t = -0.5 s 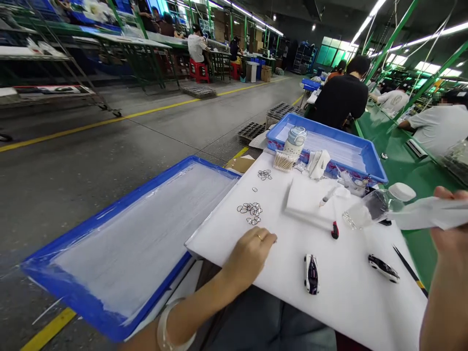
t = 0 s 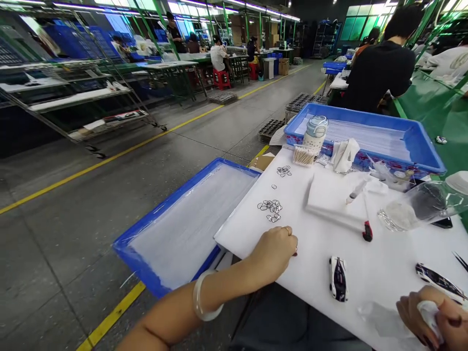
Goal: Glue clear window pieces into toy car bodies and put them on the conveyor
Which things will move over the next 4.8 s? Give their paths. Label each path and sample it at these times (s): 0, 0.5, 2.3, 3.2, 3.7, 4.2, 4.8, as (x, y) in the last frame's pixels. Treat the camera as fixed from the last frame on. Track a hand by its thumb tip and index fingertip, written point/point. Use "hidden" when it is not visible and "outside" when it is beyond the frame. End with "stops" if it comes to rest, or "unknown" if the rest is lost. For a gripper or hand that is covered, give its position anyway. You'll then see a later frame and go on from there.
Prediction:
white wiping tissue: hidden hidden hidden (358, 293) (356, 292) (361, 294) (374, 306)
clear black-rimmed window piece: hidden (347, 280) (326, 272) (338, 276) hidden hidden hidden
left hand: (290, 249)/(292, 254) (350, 275)/(347, 273) (331, 276)/(332, 271) (334, 281)/(339, 269) (332, 281)/(340, 263) (331, 278)/(342, 262) (332, 287)/(354, 271)

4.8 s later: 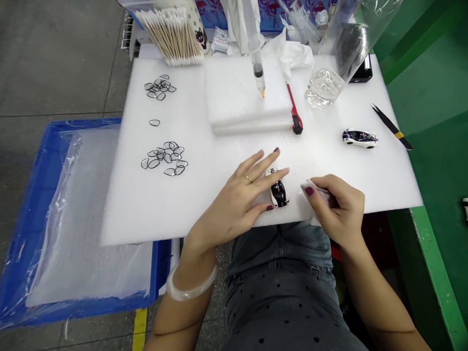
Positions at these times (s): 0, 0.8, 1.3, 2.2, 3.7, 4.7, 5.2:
clear plastic glue syringe: (256, 59) (256, 59) (256, 59) (256, 59) (361, 106) (337, 164) (341, 170)
black and white toy car: (278, 188) (278, 191) (455, 189) outside stops
black and white toy car: hidden outside outside (272, 189) (288, 191) (283, 188) (283, 187)
white wiping tissue: (313, 190) (332, 119) (344, 136) stops
left hand: (273, 198)/(289, 172) (271, 187)/(274, 167) (262, 181)/(264, 165) (287, 207)/(270, 178) (288, 198)/(286, 177) (288, 190)/(284, 180) (288, 189)/(285, 179)
right hand: (306, 189)/(303, 190) (313, 152)/(306, 140) (440, 188)/(461, 177) (280, 129)/(262, 125) (316, 123)/(300, 135) unknown

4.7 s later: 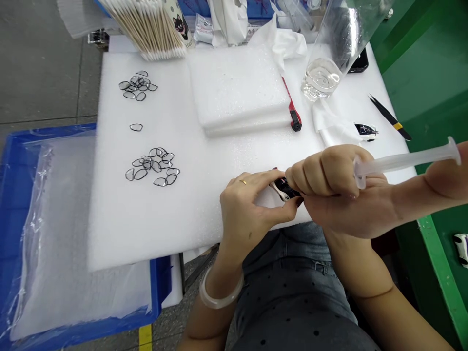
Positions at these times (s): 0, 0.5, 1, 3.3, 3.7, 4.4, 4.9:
clear plastic glue syringe: (360, 170) (361, 175) outside (263, 43) stops
white wiping tissue: (333, 125) (333, 125) (333, 125) (459, 170) (310, 195) (281, 195) (314, 178)
clear black-rimmed window piece: hidden hidden hidden (224, 179) (267, 201) (269, 204) (284, 199)
left hand: (292, 193)/(288, 183) (293, 192)/(289, 181) (288, 205)/(289, 184) (226, 183)/(225, 178) (273, 204)/(270, 192) (270, 205)/(269, 195) (288, 202)/(284, 193)

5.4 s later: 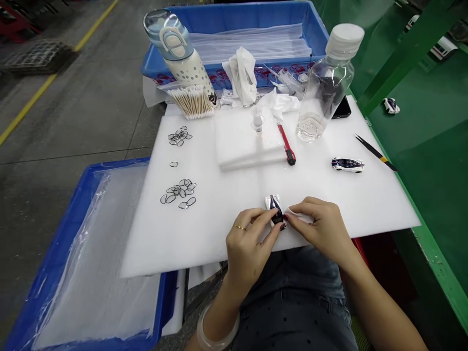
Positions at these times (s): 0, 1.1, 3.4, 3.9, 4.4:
black and white toy car: (276, 210) (279, 216) (467, 240) stops
black and white toy car: (391, 105) (391, 105) (391, 105) (431, 147) (268, 217)
white wiping tissue: (296, 214) (309, 214) (324, 183) stops
left hand: (276, 220)/(276, 210) (285, 227)/(277, 205) unknown
right hand: (286, 214)/(285, 214) (303, 208)/(298, 208) (431, 179)/(447, 172) (414, 144)/(434, 137) (289, 212)/(271, 206)

